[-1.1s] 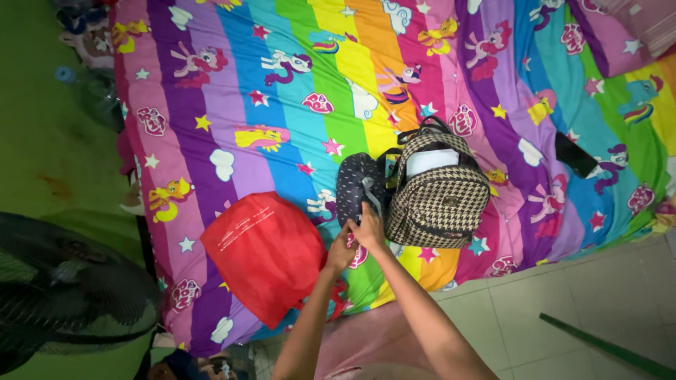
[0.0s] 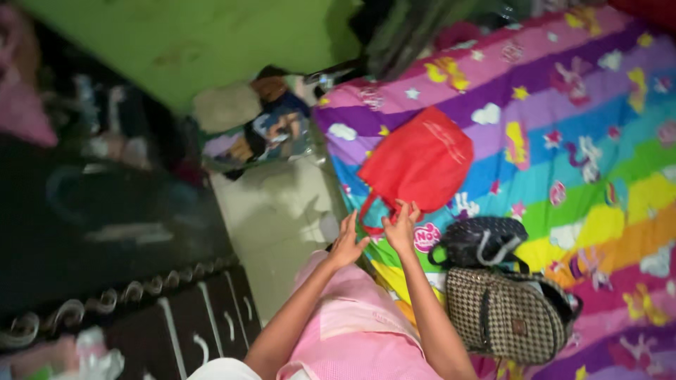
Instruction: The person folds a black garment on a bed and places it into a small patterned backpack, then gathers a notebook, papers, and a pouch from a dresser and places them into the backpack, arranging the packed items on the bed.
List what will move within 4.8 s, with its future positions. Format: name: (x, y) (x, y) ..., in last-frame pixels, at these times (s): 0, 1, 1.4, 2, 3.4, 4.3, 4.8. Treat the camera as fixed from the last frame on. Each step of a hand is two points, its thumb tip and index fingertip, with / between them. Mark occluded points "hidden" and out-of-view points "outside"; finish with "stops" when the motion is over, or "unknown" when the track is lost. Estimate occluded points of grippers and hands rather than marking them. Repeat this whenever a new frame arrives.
striped zip pouch: hidden (225, 166) (225, 166) (225, 166) (390, 198) (508, 364) (520, 336)
left hand: (368, 239)/(353, 207) (251, 251)/(226, 234) (258, 174)/(239, 167) (240, 184)/(231, 186) (382, 186)/(385, 181) (501, 361)/(521, 344) (525, 318)/(544, 313)
right hand: (384, 217)/(399, 200) (270, 245)/(272, 226) (274, 177)/(274, 163) (240, 181)/(236, 162) (363, 237)/(372, 242) outside outside

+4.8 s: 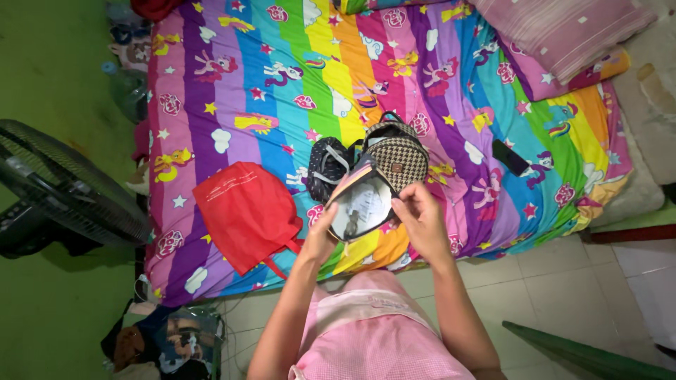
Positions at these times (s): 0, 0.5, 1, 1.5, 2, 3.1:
striped zip pouch: (361, 203) (370, 214) (358, 255) (361, 250) (326, 224) (351, 225)
left hand: (337, 205)/(348, 179) (370, 234)/(355, 187) (366, 210)/(384, 210) (353, 201)/(356, 206) (311, 186)/(311, 189) (306, 142)/(303, 145)
right hand: (392, 203)/(399, 204) (390, 218)/(403, 179) (372, 222)/(371, 217) (367, 221)/(367, 221) (323, 227)/(330, 206) (332, 204)/(329, 197)

